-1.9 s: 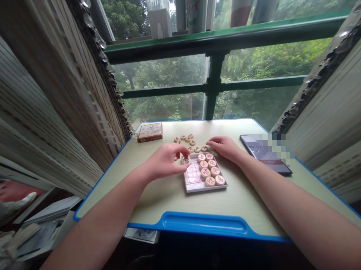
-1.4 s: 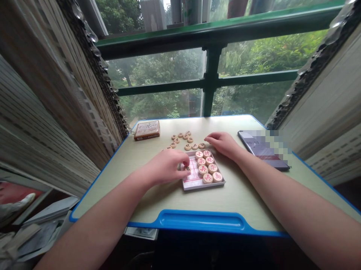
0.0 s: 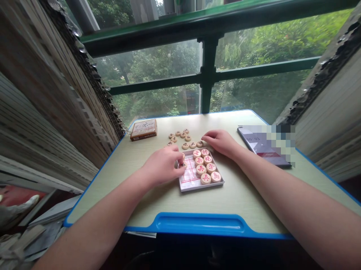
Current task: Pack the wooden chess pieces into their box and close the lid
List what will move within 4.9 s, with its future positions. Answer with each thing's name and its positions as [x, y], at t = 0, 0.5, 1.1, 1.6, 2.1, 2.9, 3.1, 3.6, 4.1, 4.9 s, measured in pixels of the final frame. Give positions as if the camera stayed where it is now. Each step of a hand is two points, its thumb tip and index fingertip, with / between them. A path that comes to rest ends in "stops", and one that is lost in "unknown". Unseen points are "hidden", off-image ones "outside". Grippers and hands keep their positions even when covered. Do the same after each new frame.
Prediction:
left hand: [184, 166]/[180, 167] [181, 166]/[178, 167] [180, 161]/[177, 162] [158, 149]/[167, 138] [162, 150]/[170, 141] [172, 134]/[175, 131] [175, 135]/[179, 135] [170, 143]/[177, 140] [167, 151]/[178, 146] [174, 145]/[178, 144]
right hand: [203, 137]/[201, 140] [203, 137]/[201, 141] [203, 138]/[201, 141] [204, 141]/[198, 142] [202, 143]/[196, 145] [191, 140]/[185, 135] [189, 139]/[184, 141] [191, 142]/[185, 150] [191, 143]/[188, 150] [197, 137]/[192, 140]

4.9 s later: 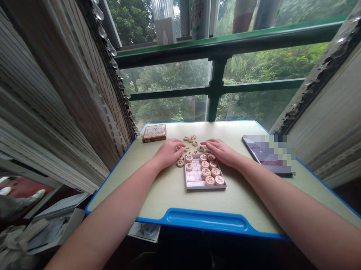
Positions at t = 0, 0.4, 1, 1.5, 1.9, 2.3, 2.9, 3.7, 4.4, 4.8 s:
round wooden chess piece: hidden hidden hidden hidden hidden [209, 150] [212, 149] [190, 165] stops
left hand: [183, 149]/[187, 148] [182, 150]/[190, 151] [186, 155]/[194, 158] [181, 152]/[189, 157] stops
right hand: [205, 143]/[199, 146] [203, 146]/[199, 148] [201, 149]/[196, 152] [199, 150]/[195, 154] [207, 143]/[204, 148] [214, 149]/[205, 151] [212, 151]/[209, 146] [189, 168]/[193, 165] stops

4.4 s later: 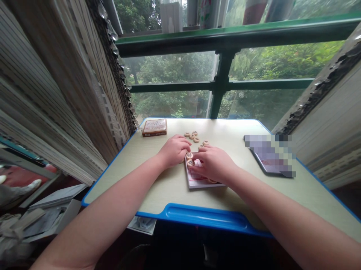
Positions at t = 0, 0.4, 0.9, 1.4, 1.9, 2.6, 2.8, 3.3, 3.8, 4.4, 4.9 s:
round wooden chess piece: [202, 148] [202, 148] [202, 148] [204, 148] [206, 149] [204, 155] [197, 169] [196, 173] [193, 176] [191, 173] [191, 172]
left hand: [186, 148]/[191, 154] [186, 149]/[190, 154] [186, 149]/[191, 154] [182, 147]/[189, 151] [182, 146]/[187, 151] [181, 146]/[187, 151] [181, 146]/[186, 151] [182, 148]/[187, 153] [181, 146]/[188, 149] stops
right hand: [191, 166]/[195, 163] [191, 164]/[196, 164] [205, 143]/[204, 146] [205, 144]/[206, 151] [204, 148]/[207, 150] [205, 152]/[207, 152] [196, 172]/[199, 172] [194, 176]/[199, 175] [197, 176]/[197, 176] stops

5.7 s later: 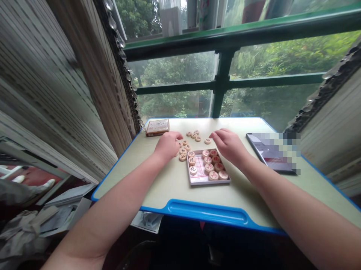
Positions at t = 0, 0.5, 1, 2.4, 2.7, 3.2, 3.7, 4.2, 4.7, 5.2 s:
left hand: [174, 142]/[182, 140] [176, 145]/[185, 137] [177, 142]/[185, 141] [182, 146]/[186, 145] [183, 147]/[186, 145] [184, 145]/[184, 143] [193, 176]/[194, 169] [194, 176]/[194, 171] [190, 165]/[202, 166] [188, 164]/[201, 167]
right hand: [212, 133]/[208, 139] [208, 139]/[204, 144] [204, 143]/[200, 146] [202, 146]/[205, 155] [205, 135]/[197, 142] [207, 135]/[205, 144] [206, 139]/[203, 145] [206, 139]/[203, 146] [209, 138]/[207, 142] [208, 138]/[208, 143]

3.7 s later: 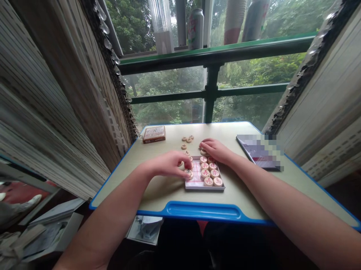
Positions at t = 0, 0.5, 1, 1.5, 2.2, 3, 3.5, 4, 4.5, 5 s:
left hand: [190, 178]/[191, 172] [191, 178]/[190, 173] [186, 168]/[197, 168] [185, 167]/[197, 170] [190, 167]/[194, 166] [188, 166]/[195, 165] [191, 177]/[193, 172] [190, 176]/[194, 173] [189, 176]/[193, 171] [185, 153]/[187, 152]
right hand: [200, 143]/[198, 149] [200, 143]/[198, 150] [203, 142]/[202, 146] [202, 143]/[202, 147] [202, 143]/[202, 147] [202, 143]/[202, 149] [205, 138]/[203, 146] [205, 138]/[205, 145] [205, 145]/[203, 146] [199, 147]/[199, 145]

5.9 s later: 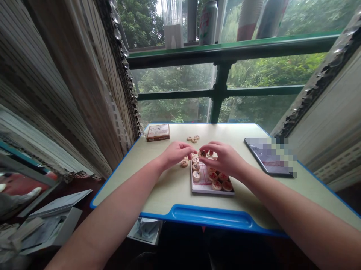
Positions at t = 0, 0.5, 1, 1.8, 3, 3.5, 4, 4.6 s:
round wooden chess piece: [200, 155] [200, 182] [197, 183] stops
left hand: [196, 150]/[197, 155] [194, 154]/[196, 157] [194, 150]/[194, 153] [194, 153]/[195, 155] [194, 155]/[196, 157] stops
right hand: [201, 157]/[200, 154] [201, 187]/[198, 185] [200, 190]/[198, 185] [204, 184]/[200, 190] [203, 183]/[198, 186] [208, 158]/[205, 151] [209, 173]/[204, 166] [212, 178]/[209, 179]

